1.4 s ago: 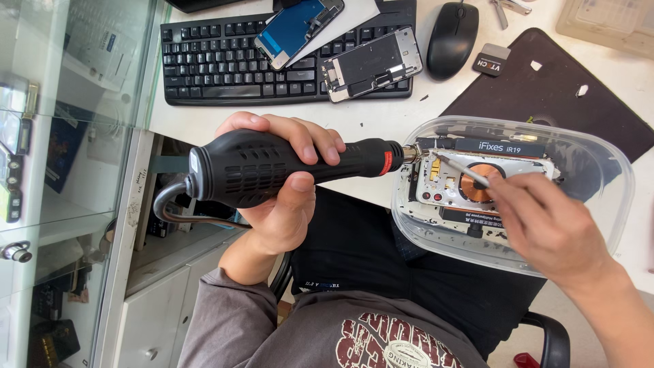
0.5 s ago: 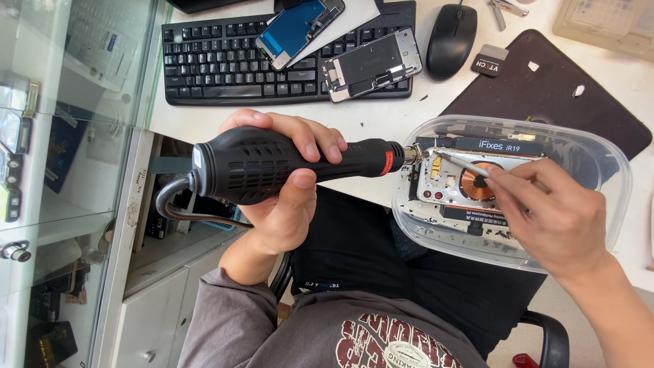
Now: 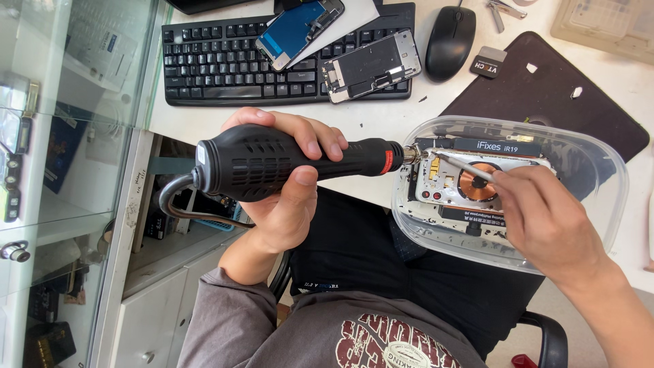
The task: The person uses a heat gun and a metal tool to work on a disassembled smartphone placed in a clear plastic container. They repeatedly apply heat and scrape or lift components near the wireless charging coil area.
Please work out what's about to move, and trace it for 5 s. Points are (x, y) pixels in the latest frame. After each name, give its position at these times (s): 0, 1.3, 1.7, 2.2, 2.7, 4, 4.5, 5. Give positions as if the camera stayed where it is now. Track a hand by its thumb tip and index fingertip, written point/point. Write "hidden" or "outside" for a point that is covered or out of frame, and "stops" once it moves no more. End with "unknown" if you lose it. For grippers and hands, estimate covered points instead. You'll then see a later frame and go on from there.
thin metal scraping tool: (476, 172) (472, 175) (484, 161) (489, 152) (483, 158) (481, 158) (479, 158) (475, 164)
left hand: (311, 168)/(268, 122) (304, 171)/(261, 121) (301, 172)/(259, 121) (306, 170)/(265, 122) (296, 166)/(254, 118) stops
right hand: (496, 188)/(494, 175) (496, 197)/(493, 183) (510, 183)/(496, 167) (518, 160)/(504, 150) (512, 167)/(493, 157) (509, 165)/(489, 156) (505, 162)/(481, 153) (494, 173)/(482, 163)

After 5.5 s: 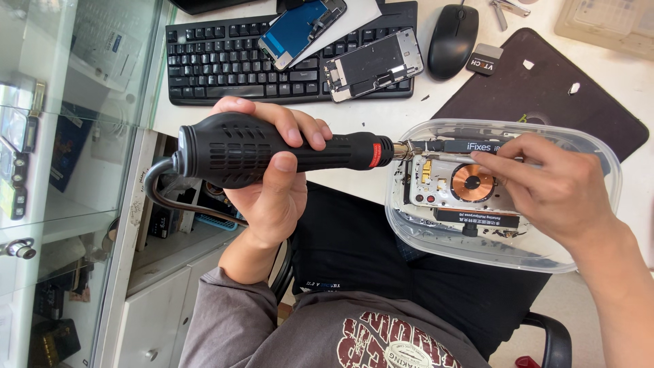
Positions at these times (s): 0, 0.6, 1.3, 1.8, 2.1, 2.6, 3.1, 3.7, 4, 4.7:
thin metal scraping tool: (472, 159) (483, 159) (488, 164) (486, 160) (486, 160) (478, 160) (475, 160) (473, 158) (512, 181) (592, 233)
right hand: (502, 168)/(476, 157) (501, 164)/(500, 156) (508, 168)/(507, 160) (507, 164)/(507, 157) (505, 161)/(498, 154) (506, 165)/(489, 157) (497, 165)/(488, 153) (484, 160)/(482, 152) (527, 184)/(529, 173) (597, 246)/(601, 229)

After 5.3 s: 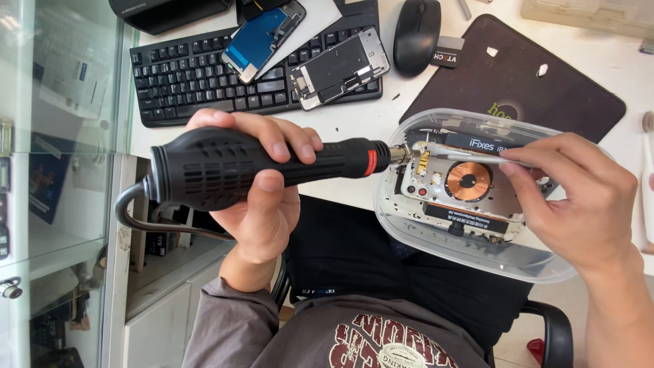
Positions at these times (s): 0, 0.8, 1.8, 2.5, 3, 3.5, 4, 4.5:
black heat gun: (261, 167) (251, 155) (249, 163) stops
thin metal scraping tool: (484, 158) (477, 142) (475, 148) (480, 149) (476, 149) (474, 150) (474, 149) (470, 137)
left hand: (271, 170)/(228, 123) (262, 162)/(219, 116) (259, 166)/(218, 118) (255, 166)/(213, 120) stops
right hand: (509, 160)/(513, 151) (501, 143)/(505, 132) (507, 150)/(493, 137) (504, 149)/(496, 137) (502, 155)/(493, 141) (504, 155)/(493, 143) (502, 151)/(491, 140) (508, 135)/(485, 126)

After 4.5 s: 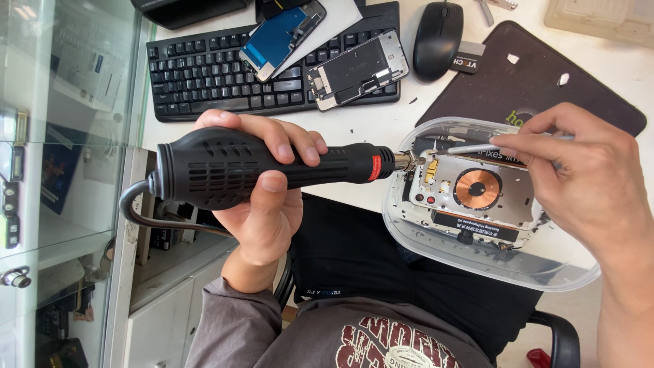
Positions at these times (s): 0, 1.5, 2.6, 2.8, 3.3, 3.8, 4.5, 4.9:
black heat gun: (268, 167) (266, 165) (268, 157) (269, 154) (265, 153) (264, 154) stops
right hand: (524, 147)/(501, 137) (509, 154)/(502, 140) (514, 151)/(511, 137) (514, 152)/(505, 138) (515, 154)/(505, 139) (511, 155)/(505, 138) stops

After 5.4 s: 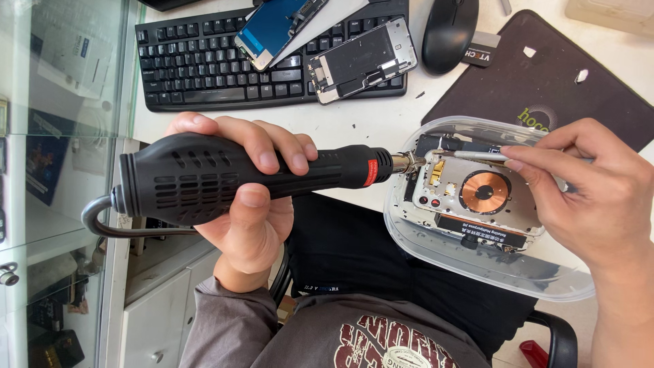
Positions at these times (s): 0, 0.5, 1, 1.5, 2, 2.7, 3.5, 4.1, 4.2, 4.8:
black heat gun: (248, 175) (248, 176) (252, 178) (255, 179) (254, 176) (249, 176) (249, 176) (237, 172) (236, 168) (242, 159)
thin metal scraping tool: (497, 156) (496, 156) (492, 155) (490, 156) (487, 158) (492, 161) (493, 159) (520, 178) (516, 204) (577, 305)
right hand: (518, 158)/(511, 144) (519, 155)/(510, 144) (525, 154)/(503, 142) (506, 160)/(496, 141) (504, 169)/(498, 155) (510, 165)/(502, 148) (510, 164)/(503, 144) (540, 192)/(545, 178) (535, 215)/(537, 199) (569, 283)/(576, 267)

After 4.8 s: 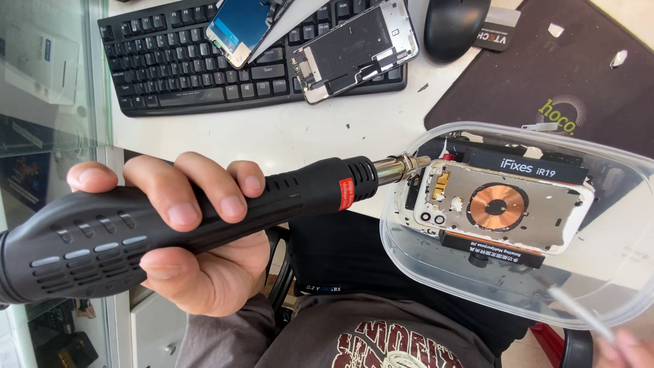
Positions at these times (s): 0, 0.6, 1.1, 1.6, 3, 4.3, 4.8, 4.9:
black heat gun: (194, 217) (185, 237) (175, 251) stops
thin metal scraping tool: (585, 314) (575, 290) (495, 204) (497, 210) stops
left hand: (160, 253)/(115, 192) (174, 270)/(122, 193) (176, 282)/(120, 197) (175, 280)/(124, 196) (172, 282)/(120, 196) stops
right hand: (576, 290)/(586, 274) (574, 286)/(584, 269) (523, 226)/(527, 219) (520, 227)/(524, 215) (518, 218)/(522, 208) stops

